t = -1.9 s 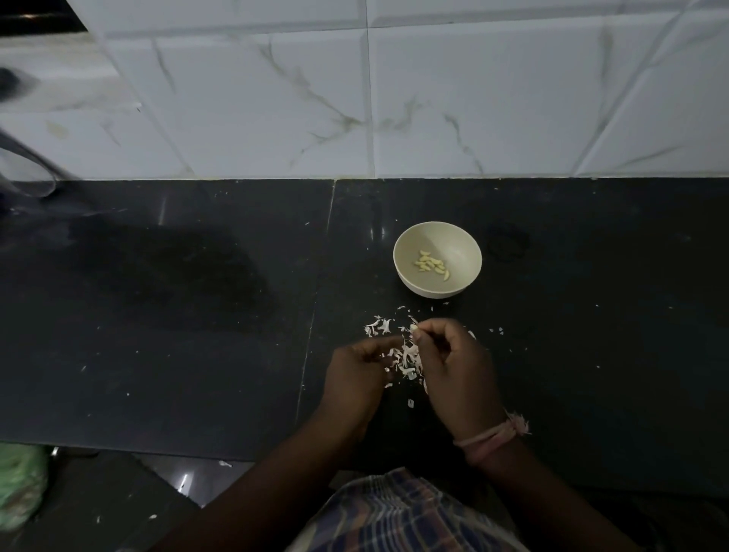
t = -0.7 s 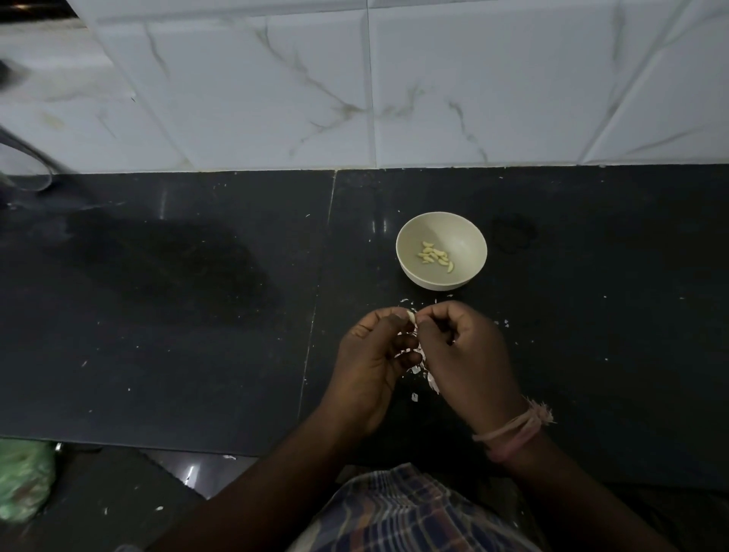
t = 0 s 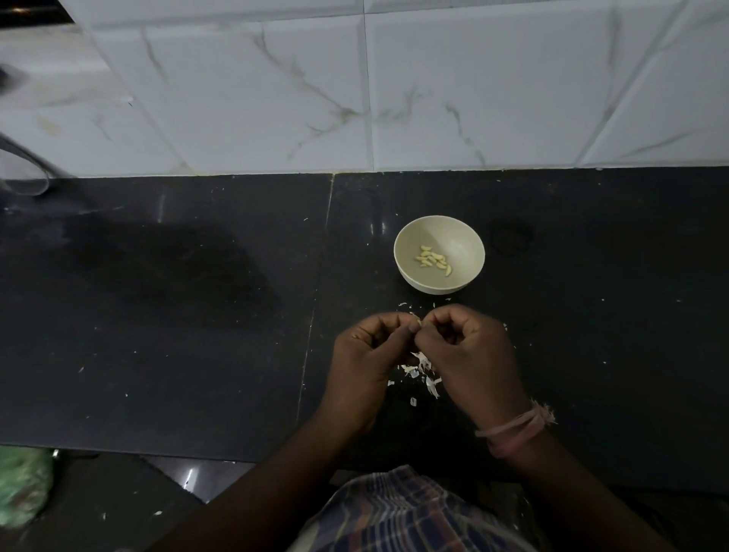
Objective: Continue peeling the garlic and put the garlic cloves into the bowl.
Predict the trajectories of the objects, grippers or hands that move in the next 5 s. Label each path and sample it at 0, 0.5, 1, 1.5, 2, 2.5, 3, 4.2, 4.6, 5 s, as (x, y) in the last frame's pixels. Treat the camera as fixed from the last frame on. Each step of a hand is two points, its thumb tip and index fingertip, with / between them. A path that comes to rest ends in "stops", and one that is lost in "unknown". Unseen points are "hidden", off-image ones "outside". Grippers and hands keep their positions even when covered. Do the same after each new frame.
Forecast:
small garlic clove: (418, 322) (418, 321) (416, 315) (414, 310) (417, 304) hidden hidden (415, 302) (418, 301) (411, 309)
left hand: (410, 328)/(419, 326) (410, 325)/(417, 325) (414, 322)/(422, 322) (412, 312)/(423, 316) (410, 311)/(416, 311) (401, 304)/(410, 303) (410, 307)/(411, 316) (395, 303)/(410, 314) (398, 309)/(398, 297) (407, 315)/(400, 295)
right hand: (416, 329)/(419, 336) (417, 327)/(418, 333) (419, 325)/(420, 332) (426, 310)/(416, 317) (417, 308)/(415, 311) (427, 294)/(417, 294) (415, 300)/(411, 304) (418, 307)/(413, 299) (423, 308)/(421, 304) (415, 317)/(416, 311)

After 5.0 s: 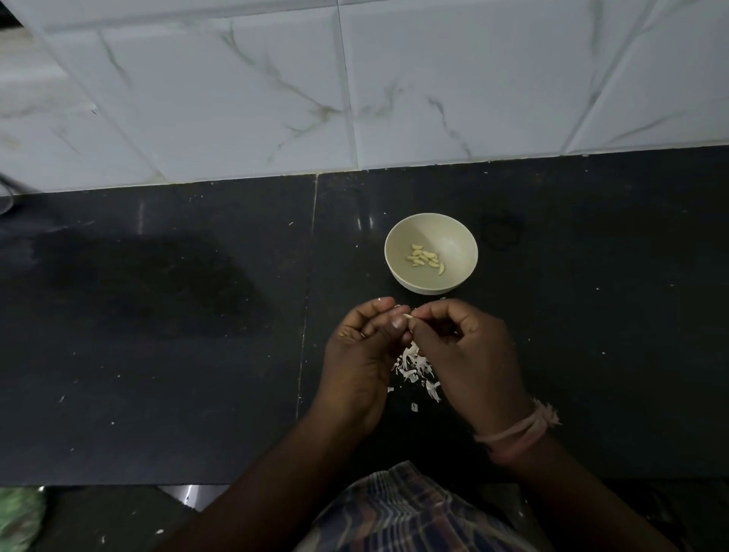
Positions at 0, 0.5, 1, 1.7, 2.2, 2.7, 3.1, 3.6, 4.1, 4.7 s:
left hand: (404, 323)/(395, 302) (405, 321)/(392, 303) (414, 321)/(406, 302) (417, 317)/(416, 306) (416, 317)/(415, 305) (423, 319)/(423, 306) (422, 309)/(416, 298) (421, 280)/(418, 273) (424, 341)/(429, 327) (439, 344)/(444, 345)
right hand: (412, 324)/(412, 318) (412, 323)/(413, 327) (412, 319)/(420, 332) (420, 319)/(428, 326) (425, 319)/(430, 324) (440, 308)/(436, 317) (460, 312)/(448, 323) (453, 313)/(442, 320) (487, 345)/(488, 346) (475, 329)/(474, 339)

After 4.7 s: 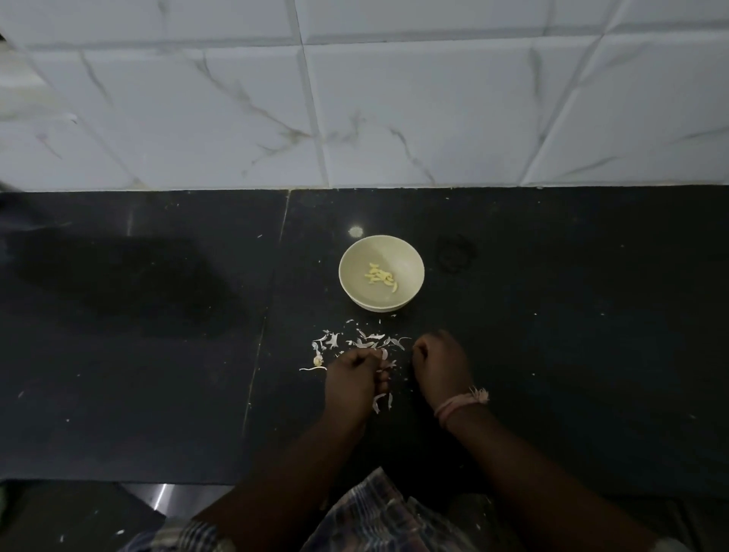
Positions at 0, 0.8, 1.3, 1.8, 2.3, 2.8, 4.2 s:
small garlic clove: hidden (359, 370) (364, 359) (372, 361) (372, 359) (369, 353) (353, 341)
left hand: (380, 359)/(385, 360) (358, 381)/(359, 375) (360, 369)/(365, 356) (365, 369)/(374, 358) (367, 367)/(371, 360) (364, 360)/(370, 351) (351, 345)/(355, 338)
right hand: (417, 346)/(415, 355) (370, 378)/(357, 376) (370, 361)/(366, 362) (373, 364)/(368, 370) (377, 360)/(366, 368) (375, 356)/(366, 361) (374, 344)/(371, 345)

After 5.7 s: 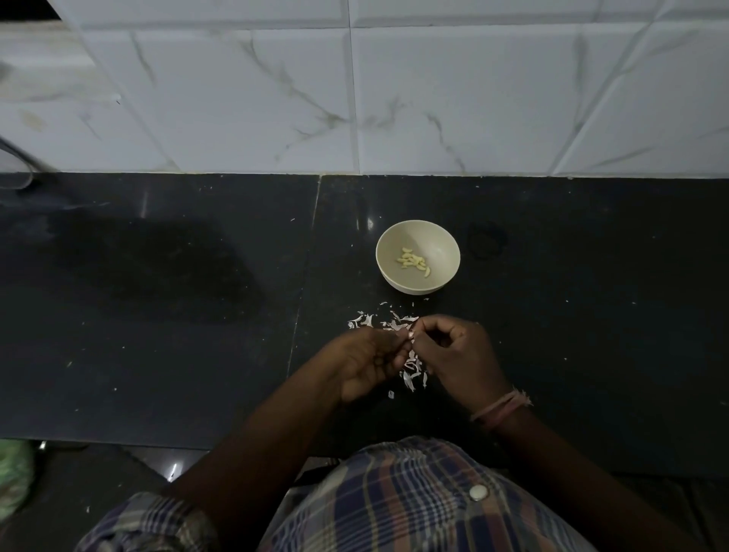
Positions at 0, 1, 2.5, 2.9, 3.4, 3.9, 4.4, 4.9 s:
small garlic clove: (410, 335) (414, 329) (412, 319) (416, 316) (414, 316) (403, 313) (406, 313) (413, 314)
left hand: (404, 339)/(412, 339) (410, 331)/(417, 333) (412, 324)/(416, 320) (409, 323)/(414, 313) (407, 322)/(414, 319) (399, 319)/(409, 318) (401, 316)/(413, 318) (403, 314)/(416, 320)
right hand: (414, 336)/(411, 343) (418, 328)/(411, 338) (413, 328)/(415, 328) (415, 321)/(418, 324) (415, 321)/(419, 326) (428, 316)/(435, 333) (415, 315)/(411, 305) (416, 317)/(414, 314)

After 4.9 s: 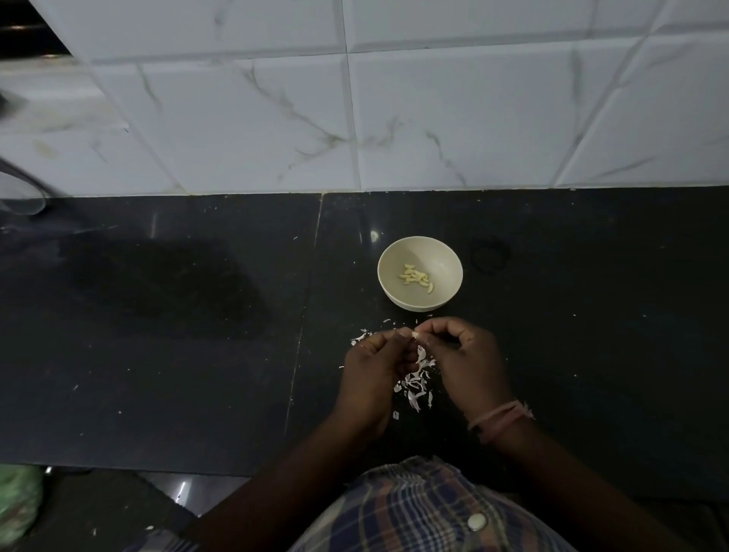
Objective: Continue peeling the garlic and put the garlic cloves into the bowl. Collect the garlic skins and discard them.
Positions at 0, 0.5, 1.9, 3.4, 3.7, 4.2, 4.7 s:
pile of papery garlic skins: (415, 378) (415, 378) (415, 378) (428, 385) (437, 417) (442, 428) (446, 439)
left hand: (405, 334)/(418, 340) (413, 326)/(424, 327) (356, 348)/(366, 327) (392, 347)/(395, 326) (431, 367)/(432, 335) (369, 361)/(381, 346) (375, 364)/(394, 351)
right hand: (418, 336)/(416, 334) (426, 324)/(420, 327) (442, 381)/(464, 355) (445, 375)/(459, 341) (388, 419)/(431, 349) (387, 380)/(388, 368) (455, 340)/(441, 370)

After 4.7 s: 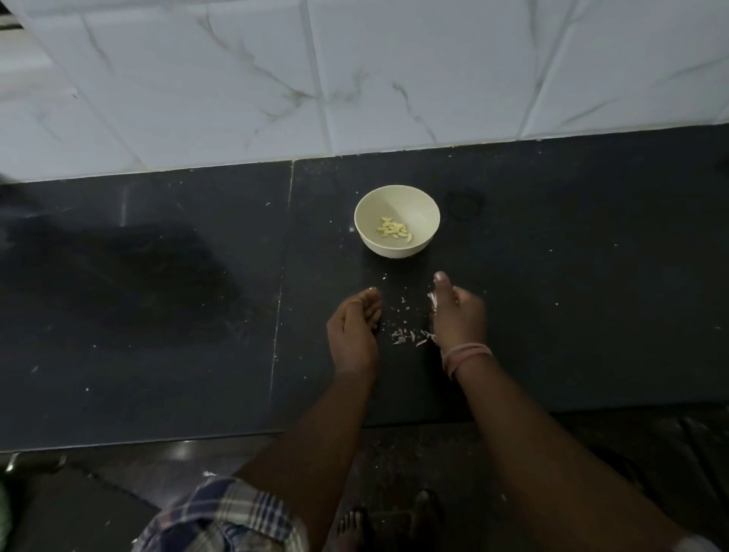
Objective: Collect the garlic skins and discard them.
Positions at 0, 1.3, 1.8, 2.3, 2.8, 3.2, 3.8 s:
pile of papery garlic skins: (434, 303) outside (665, 543) (613, 508) hidden hidden hidden
left hand: (359, 306)/(377, 292) outside (672, 542)/(673, 538) (630, 502)/(626, 503) (640, 491)/(646, 506) (609, 485)/(619, 502) outside
right hand: (437, 273)/(427, 305) outside (679, 544)/(662, 531) (620, 522)/(615, 510) (632, 512)/(627, 503) (674, 515)/(668, 499) outside

